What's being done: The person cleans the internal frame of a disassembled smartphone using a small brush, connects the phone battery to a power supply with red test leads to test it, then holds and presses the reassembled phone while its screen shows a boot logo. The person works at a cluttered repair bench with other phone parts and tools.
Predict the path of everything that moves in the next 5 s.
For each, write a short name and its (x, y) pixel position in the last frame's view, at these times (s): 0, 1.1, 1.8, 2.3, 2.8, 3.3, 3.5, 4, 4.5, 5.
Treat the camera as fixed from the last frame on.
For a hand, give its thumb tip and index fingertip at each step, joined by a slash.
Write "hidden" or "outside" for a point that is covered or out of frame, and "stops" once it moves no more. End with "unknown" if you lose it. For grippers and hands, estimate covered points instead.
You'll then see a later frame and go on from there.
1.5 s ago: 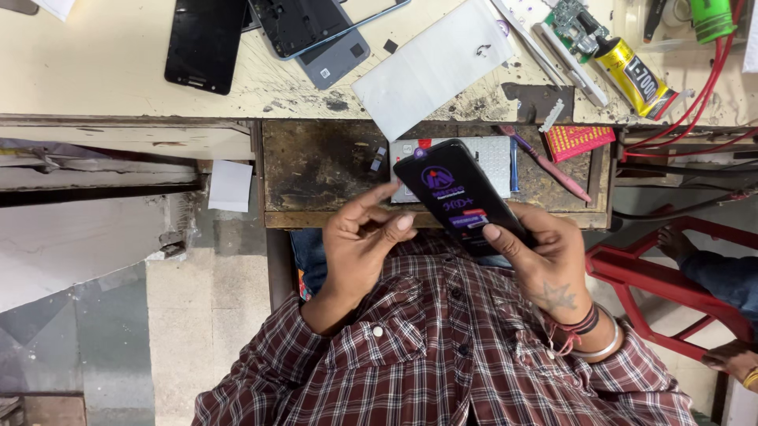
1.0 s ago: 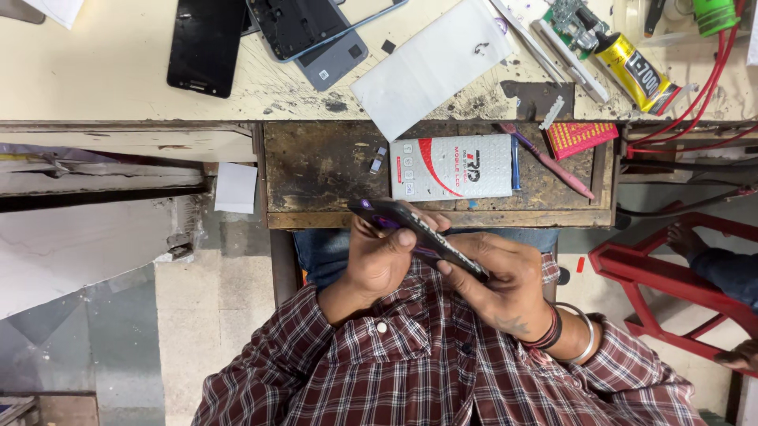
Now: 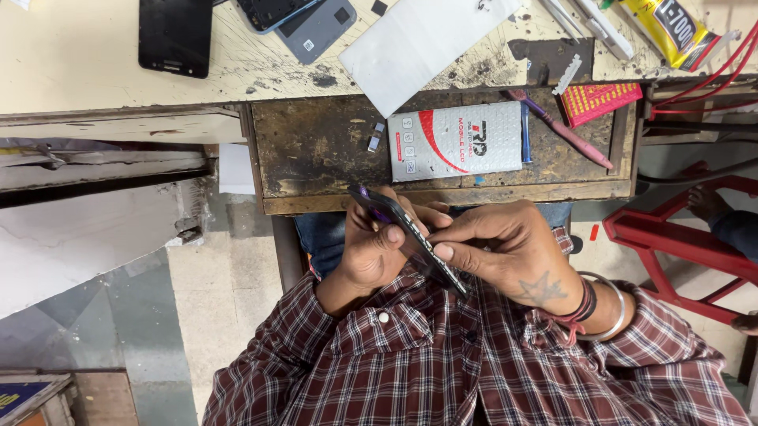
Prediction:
left hand: (399, 232)/(400, 224) (408, 237)/(406, 228) (409, 240)/(406, 233) (410, 238)/(411, 226) (412, 234)/(423, 222) (416, 228)/(416, 221) (418, 230)/(423, 224) stops

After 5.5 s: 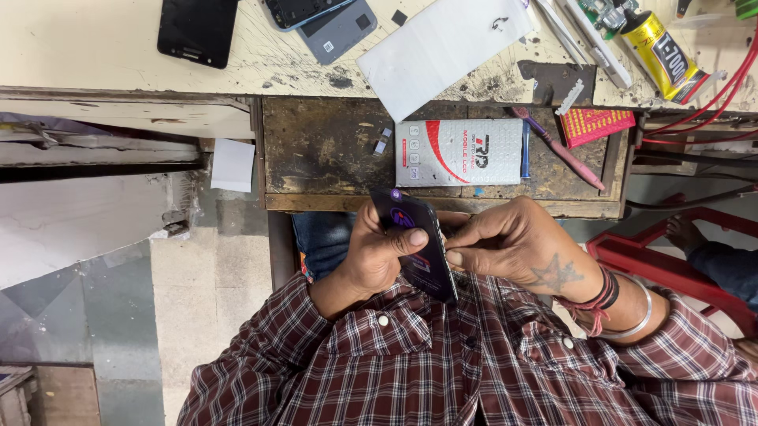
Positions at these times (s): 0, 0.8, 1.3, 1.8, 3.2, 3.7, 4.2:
black smartphone with purple-printed screen film: (416, 244) (414, 243) (419, 247) (420, 226) (423, 174) (410, 181) (408, 182)
left hand: (425, 236)/(433, 231) (423, 236)/(429, 234) (430, 241)/(436, 237) (430, 210)/(437, 201) (431, 194)/(431, 182) (420, 201)/(421, 187) (421, 201)/(423, 184)

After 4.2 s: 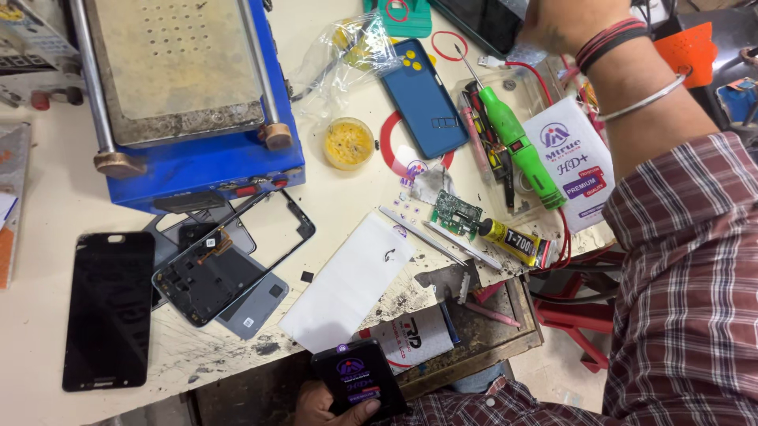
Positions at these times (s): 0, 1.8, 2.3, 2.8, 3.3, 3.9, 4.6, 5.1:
red charging cable with white plugs: (559, 178) hidden hidden hidden (677, 117) (603, 225) (604, 241) (556, 256)
left hand: (376, 401)/(373, 376) (374, 395)/(370, 368) (376, 394)/(374, 369) (372, 390)/(370, 373) (367, 391)/(363, 384) (370, 399)/(368, 384) (377, 405)/(371, 386) outside/(376, 399)

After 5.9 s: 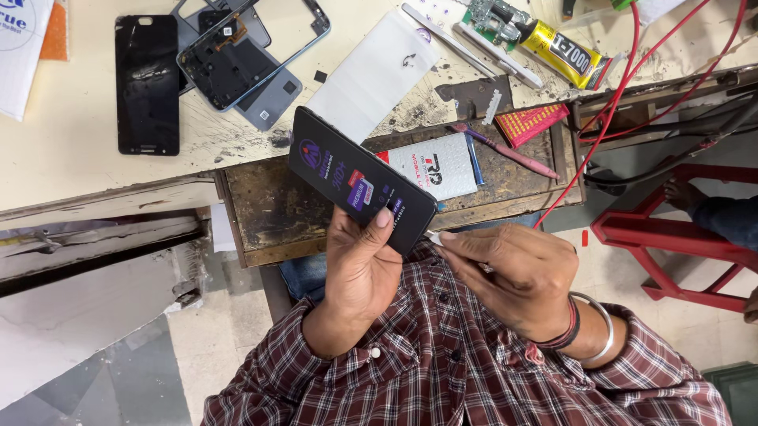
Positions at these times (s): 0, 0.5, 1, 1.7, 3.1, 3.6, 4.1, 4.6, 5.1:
black smartphone with purple-printed screen film: (361, 181) (354, 181) (360, 170) (384, 101) outside outside outside stops
red charging cable with white plugs: (598, 140) (601, 138) (595, 137) (558, 131) (578, 46) (598, 29) (609, 7) (551, 61) (534, 93)
left hand: (380, 215)/(371, 182) (390, 221)/(370, 187) (396, 212)/(382, 189) (331, 96)/(425, 80) outside outside outside outside outside
right hand: (446, 251)/(451, 235) (443, 247)/(448, 231) (437, 237)/(449, 199) (445, 174)/(433, 166) (442, 198)/(450, 191) (438, 193)/(445, 188) (444, 195)/(448, 190) (460, 182)/(463, 180) (464, 171)/(466, 170)

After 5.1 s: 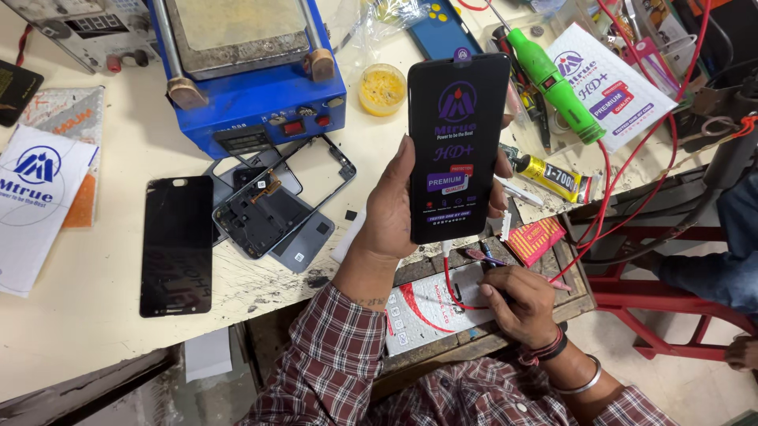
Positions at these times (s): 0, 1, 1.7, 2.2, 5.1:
red charging cable with white plugs: (589, 245) (605, 237) (604, 243) (604, 242) (585, 254)

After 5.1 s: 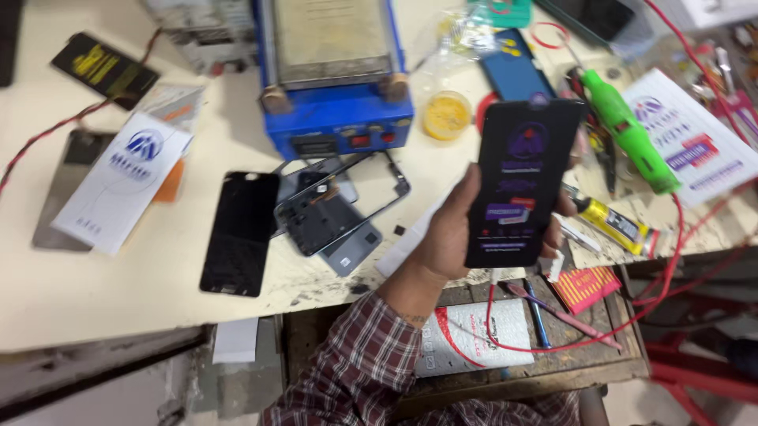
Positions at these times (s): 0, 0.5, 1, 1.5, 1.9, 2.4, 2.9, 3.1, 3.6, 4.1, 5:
red charging cable with white plugs: (646, 311) (646, 309) (646, 303) (649, 307) (662, 309) (667, 306) (675, 309) (677, 311) (673, 312) (672, 310) (666, 309)
left hand: (466, 160)/(549, 177) (460, 165)/(548, 180) (463, 166)/(552, 186) (466, 163)/(556, 176) (464, 161)/(556, 182) (464, 161)/(555, 170) (458, 161)/(557, 161) (456, 162)/(553, 161) (459, 161)/(561, 159) (461, 162)/(559, 164) (461, 163)/(553, 169)

